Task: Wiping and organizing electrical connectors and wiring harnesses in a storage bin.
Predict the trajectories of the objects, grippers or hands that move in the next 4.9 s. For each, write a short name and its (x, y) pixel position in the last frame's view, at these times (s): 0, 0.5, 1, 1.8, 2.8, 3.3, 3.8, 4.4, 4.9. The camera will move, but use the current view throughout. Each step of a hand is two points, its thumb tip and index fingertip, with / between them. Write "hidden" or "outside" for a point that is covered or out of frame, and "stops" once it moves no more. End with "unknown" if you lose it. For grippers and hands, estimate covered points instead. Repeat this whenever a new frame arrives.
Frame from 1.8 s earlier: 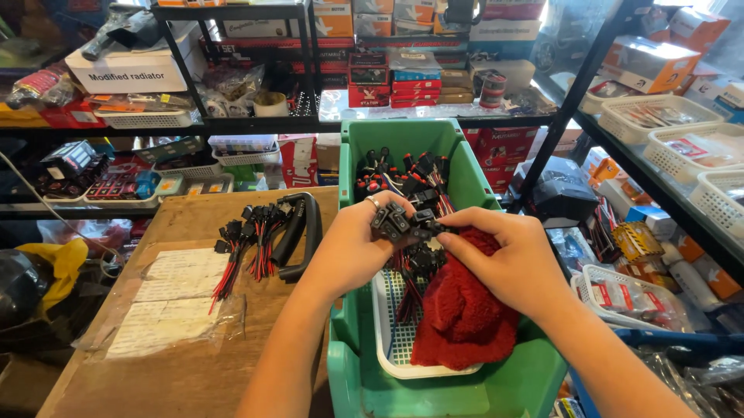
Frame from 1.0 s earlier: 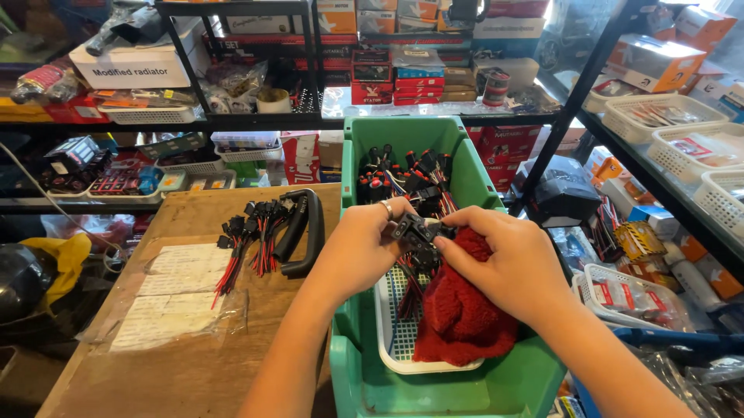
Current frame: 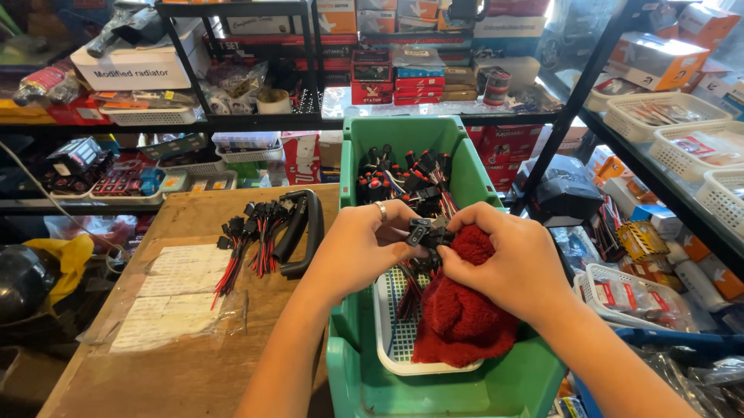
red cloth: (464, 308) (463, 307) (464, 308) (454, 282) (470, 270) (464, 285) (462, 289) (444, 296) (470, 280)
bundle of black connectors with red and black wires: (427, 235) (425, 234) (424, 233) (409, 224) (419, 214) (410, 210) (408, 206) (416, 221) (448, 208)
left hand: (420, 254)/(422, 237) (421, 248)/(421, 234) (420, 246)/(420, 228) (395, 234)/(408, 219) (401, 218)/(404, 211) (389, 210)/(397, 201) (393, 209)/(399, 205) (411, 227)/(421, 209) (432, 239)/(429, 245)
right hand: (444, 250)/(454, 229) (444, 252)/(455, 231) (445, 253)/(456, 232) (438, 259)/(447, 181) (481, 210)/(490, 173) (451, 228)/(459, 198) (453, 228)/(451, 195) (432, 274)/(441, 187) (472, 231)/(501, 192)

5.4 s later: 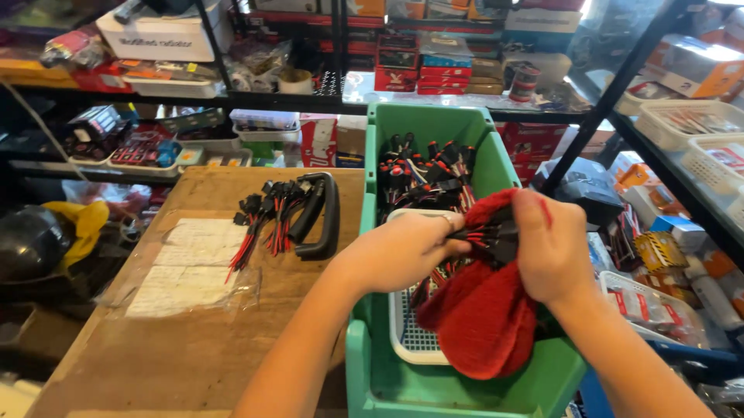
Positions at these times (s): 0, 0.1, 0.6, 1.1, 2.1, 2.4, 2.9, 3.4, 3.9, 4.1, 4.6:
red cloth: (486, 304) (499, 302) (484, 288) (494, 284) (574, 294) (575, 303) (570, 296) (462, 262) (485, 265) (480, 275) (481, 258)
bundle of black connectors with red and black wires: (493, 237) (501, 234) (146, 195) (255, 214) stops
bundle of black connectors with red and black wires: (420, 244) (420, 244) (420, 244) (420, 244) (434, 275) (450, 271) (445, 198) (426, 205) (463, 210) (448, 223) (435, 205)
left hand: (474, 243)/(462, 241) (471, 240)/(466, 242) (188, 227)/(154, 214) (277, 235)/(226, 213) (447, 283)/(451, 247) (461, 291)/(449, 262) (437, 207)/(429, 173) (445, 227)/(449, 168) (463, 274)/(466, 256) (461, 257)/(445, 258) (453, 235)/(438, 245)
right hand: (503, 188)/(484, 235) (554, 181)/(515, 235) (519, 186)/(508, 230) (536, 182)/(517, 233) (610, 168)/(558, 243) (598, 170)/(536, 252) (591, 162)/(550, 221) (437, 220)/(440, 174) (445, 230)/(467, 176) (443, 251)/(452, 199) (472, 220)/(469, 212)

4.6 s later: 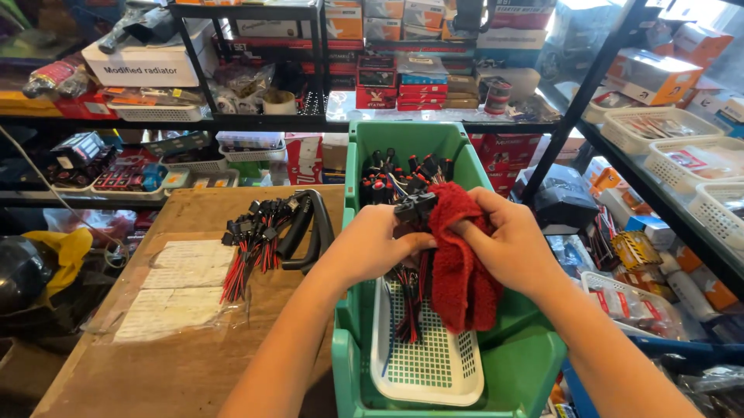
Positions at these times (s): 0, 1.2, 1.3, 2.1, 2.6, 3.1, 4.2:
red cloth: (462, 261) (449, 280) (448, 272) (472, 250) (448, 286) (497, 231) (469, 253)
bundle of black connectors with red and black wires: (415, 212) (418, 213) (416, 210) (420, 199) (439, 211) (420, 194) (435, 208)
left hand: (433, 241)/(420, 251) (430, 242)/(411, 252) (435, 240)/(416, 254) (427, 229)/(415, 233) (436, 249)/(436, 245) (425, 225)/(418, 209) (424, 237)/(420, 204)
right hand: (451, 225)/(448, 217) (447, 229)/(449, 225) (441, 226)/(445, 220) (467, 224)/(463, 191) (464, 231)/(471, 239) (467, 214)/(466, 201) (490, 220)/(475, 201)

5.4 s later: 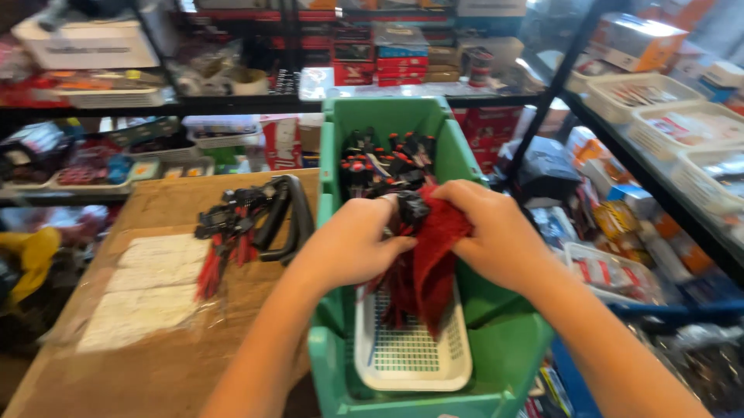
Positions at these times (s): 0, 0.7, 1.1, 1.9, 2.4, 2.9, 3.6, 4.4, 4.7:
red cloth: (435, 255) (434, 255) (442, 264) (471, 188) (451, 225) (434, 247) (424, 250) (471, 217) (430, 250)
bundle of black connectors with red and black wires: (408, 212) (383, 205) (383, 194) (399, 187) (403, 202) (397, 205) (382, 212) (421, 209) (386, 214)
left hand: (411, 246)/(393, 231) (379, 248)/(377, 232) (392, 232)/(386, 202) (406, 214)/(397, 189) (392, 217)/(396, 187) (395, 221)/(400, 190) (398, 223)/(400, 201) (396, 228)/(397, 219) (397, 228)/(401, 212)
right hand: (446, 232)/(430, 201) (434, 234)/(427, 205) (416, 204)/(406, 185) (470, 178)/(446, 167) (427, 194)/(415, 185) (431, 218)/(416, 202) (428, 218)/(409, 183) (456, 193)/(442, 187) (437, 219)/(414, 186)

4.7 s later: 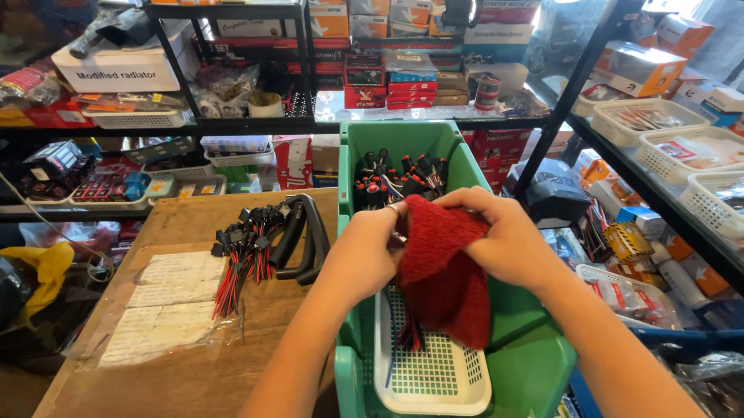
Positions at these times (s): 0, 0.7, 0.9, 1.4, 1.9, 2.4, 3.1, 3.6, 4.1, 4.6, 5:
red cloth: (444, 269) (438, 270) (437, 274) (442, 279) (444, 280) (447, 278) (439, 259) (442, 266) (446, 265) (474, 265) (467, 291)
bundle of black connectors with red and black wires: (401, 232) (405, 231) (407, 229) (419, 226) (416, 240) (418, 231) (422, 220) (426, 218) (426, 217) (398, 206) (406, 220)
left hand: (411, 247)/(415, 231) (408, 248)/(414, 232) (407, 254)/(413, 226) (409, 253)/(414, 239) (415, 250)/(419, 239) (418, 247)/(431, 240) (412, 236)/(414, 223) (413, 235)/(413, 203) (420, 245)/(426, 198) (417, 233)/(397, 198) (411, 238)/(420, 242)
right hand: (451, 238)/(428, 206) (446, 246)/(435, 217) (454, 246)/(434, 220) (463, 229)/(450, 223) (450, 238)/(435, 213) (463, 231)/(454, 224) (453, 229)/(450, 204) (458, 231)/(447, 211) (464, 224)/(453, 209) (537, 203)/(516, 187) (481, 263)/(435, 218)

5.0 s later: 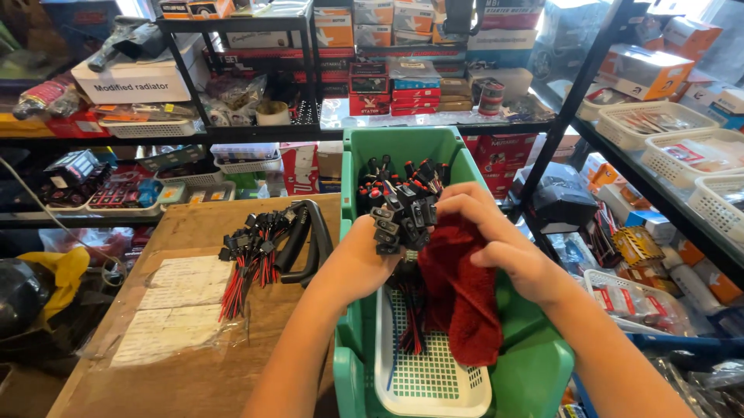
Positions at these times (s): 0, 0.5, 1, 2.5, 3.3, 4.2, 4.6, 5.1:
red cloth: (463, 290) (465, 305) (460, 305) (464, 298) (463, 301) (464, 306) stops
bundle of black connectors with red and black wires: (403, 222) (414, 236) (417, 235) (418, 242) (419, 249) (419, 252) stops
left hand: (408, 239)/(418, 243) (428, 261)/(407, 250) (415, 258)/(409, 246) (413, 256)/(415, 239) (416, 265)/(414, 252) (413, 274)/(409, 258) (411, 274)/(409, 257) (415, 277)/(411, 265)
right hand: (475, 263)/(431, 220) (433, 259)/(447, 258) (436, 254)/(441, 264) (452, 225)/(446, 220) (447, 234)/(443, 226) (441, 246)/(442, 236) (443, 244)/(445, 231) (438, 241)/(439, 239)

